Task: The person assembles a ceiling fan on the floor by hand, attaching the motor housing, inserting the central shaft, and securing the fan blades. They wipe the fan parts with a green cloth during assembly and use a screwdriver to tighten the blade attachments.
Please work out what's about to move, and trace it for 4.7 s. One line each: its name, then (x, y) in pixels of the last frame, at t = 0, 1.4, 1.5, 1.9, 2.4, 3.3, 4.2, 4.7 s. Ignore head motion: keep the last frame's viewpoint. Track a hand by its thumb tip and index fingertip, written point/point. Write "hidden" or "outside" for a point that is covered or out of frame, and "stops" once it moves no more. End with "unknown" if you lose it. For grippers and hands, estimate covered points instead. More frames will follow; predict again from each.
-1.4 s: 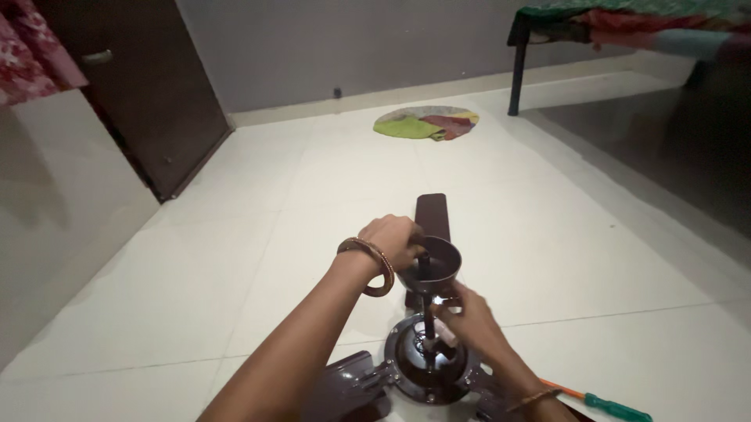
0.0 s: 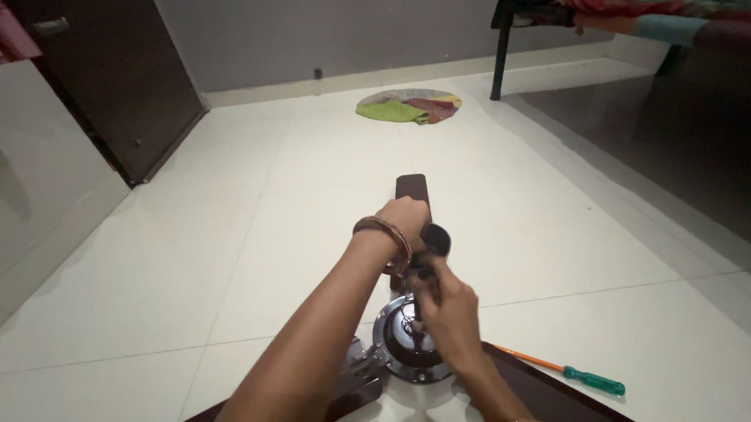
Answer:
dark brown canopy cup: (425, 249) (420, 254) (420, 253) (416, 255) (424, 256) (423, 256) (424, 256) (419, 264)
right hand: (412, 279)/(418, 266) (435, 254)/(435, 252) (439, 249)/(437, 245) (428, 274)/(436, 254) (452, 248)/(449, 247) (455, 255)/(443, 257) (411, 279)/(422, 277) (431, 229)/(427, 221)

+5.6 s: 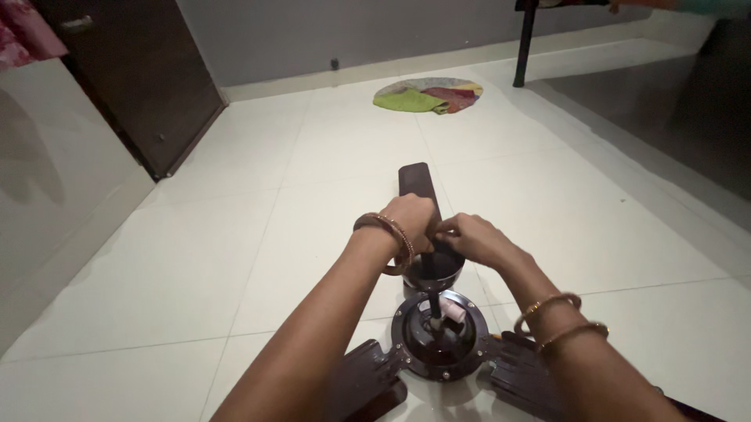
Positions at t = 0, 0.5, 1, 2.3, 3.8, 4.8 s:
left hand: (426, 251)/(427, 236) (426, 251)/(423, 239) (426, 254)/(424, 235) (423, 250)/(422, 235) (424, 251)/(425, 235) (409, 257)/(406, 254)
right hand: (439, 238)/(432, 232) (446, 271)/(461, 255) (439, 240)/(433, 239) (459, 221)/(465, 227) (458, 262)/(460, 255) (430, 245)/(425, 233)

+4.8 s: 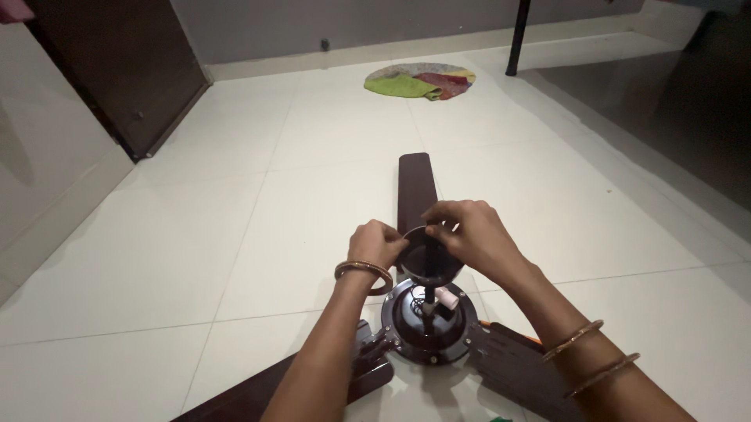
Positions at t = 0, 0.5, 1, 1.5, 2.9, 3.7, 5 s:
left hand: (406, 243)/(403, 240) (439, 270)/(442, 295) (395, 230)/(392, 223) (439, 279)/(442, 293) (409, 241)/(402, 235) (399, 247)/(393, 264) (417, 241)/(408, 238)

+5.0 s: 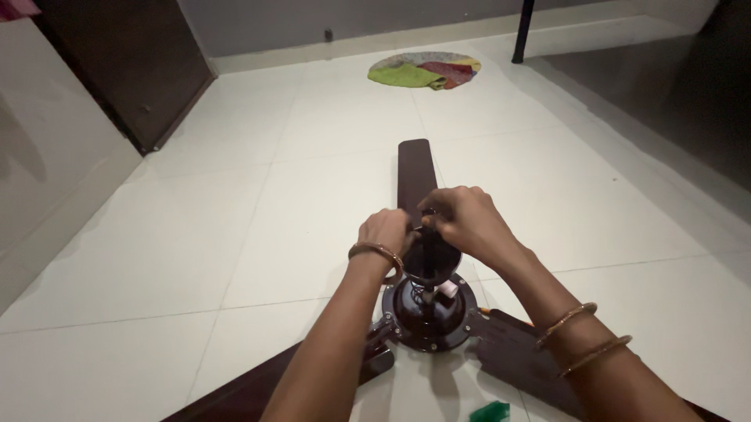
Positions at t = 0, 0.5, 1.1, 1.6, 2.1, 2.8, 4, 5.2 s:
left hand: (414, 234)/(405, 230) (415, 271)/(403, 275) (414, 241)/(408, 231) (401, 256)/(394, 255) (443, 281)/(440, 286) (403, 243)/(398, 236) (404, 248)/(397, 251) (405, 267)/(398, 273)

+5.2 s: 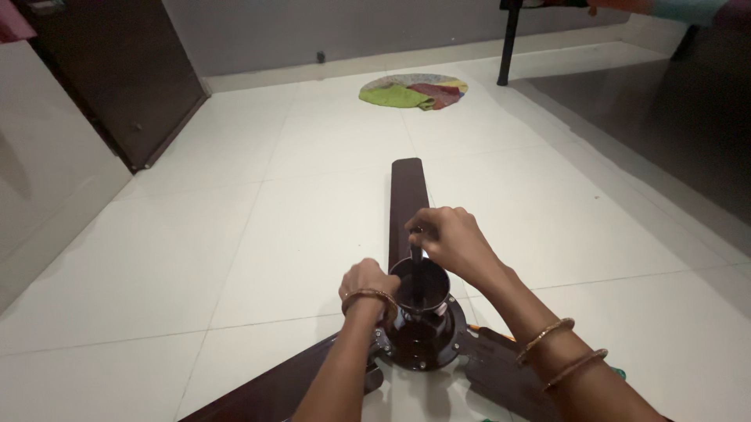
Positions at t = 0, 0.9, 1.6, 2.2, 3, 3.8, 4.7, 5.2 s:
dark brown canopy cup: (419, 286) (415, 288) (417, 282) (409, 280) hidden hidden (404, 274) (404, 274)
dark brown canopy cup: hidden hidden hidden hidden outside outside (348, 373) (383, 353)
brown three-blade ceiling fan: (420, 332) (416, 331) (420, 330) (410, 316) stops
left hand: (391, 285)/(385, 291) (390, 270)/(382, 267) (391, 280)/(380, 286) (355, 289)/(357, 295) outside outside (283, 354)/(348, 329) (329, 333)/(380, 317)
right hand: (413, 238)/(408, 229) (409, 241)/(404, 231) (416, 241)/(408, 222) (428, 303)/(422, 282) outside outside (390, 358)/(395, 313) outside/(444, 402)

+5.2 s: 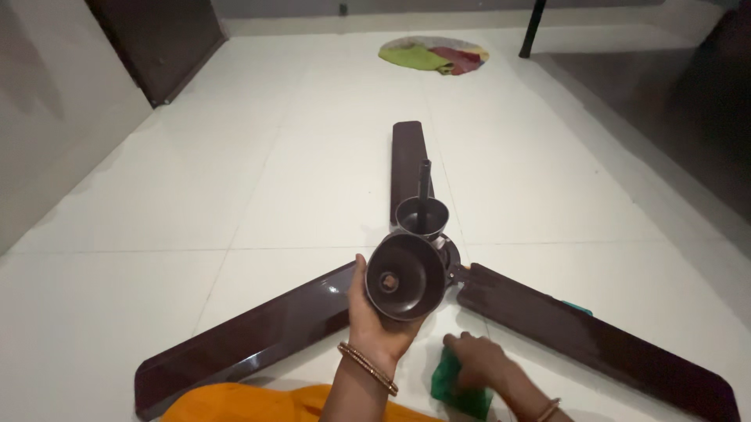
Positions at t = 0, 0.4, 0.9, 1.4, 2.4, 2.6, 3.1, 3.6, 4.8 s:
dark brown canopy cup: (406, 277) (411, 274) (439, 285) (439, 291) (421, 280) (426, 267) (398, 300) (422, 303) (425, 279)
green cloth: (458, 382) (463, 307) (427, 301) (416, 318) (414, 285) (428, 285) (398, 310) (417, 338) (447, 275)
left hand: (356, 259)/(402, 251) (360, 254)/(408, 251) (394, 259)/(435, 262) (402, 266)/(425, 272) (382, 244)/(421, 257) (390, 261)/(408, 275) (369, 268)/(396, 269) (397, 265)/(419, 271) (382, 258)/(423, 266)
right hand: (454, 385)/(444, 340) (478, 304)/(468, 287) (446, 326)/(428, 317) (422, 326)/(404, 301) (412, 327)/(405, 305) (423, 310)/(416, 293) (383, 345)/(387, 337) (418, 340)/(405, 319) (423, 334)/(416, 303)

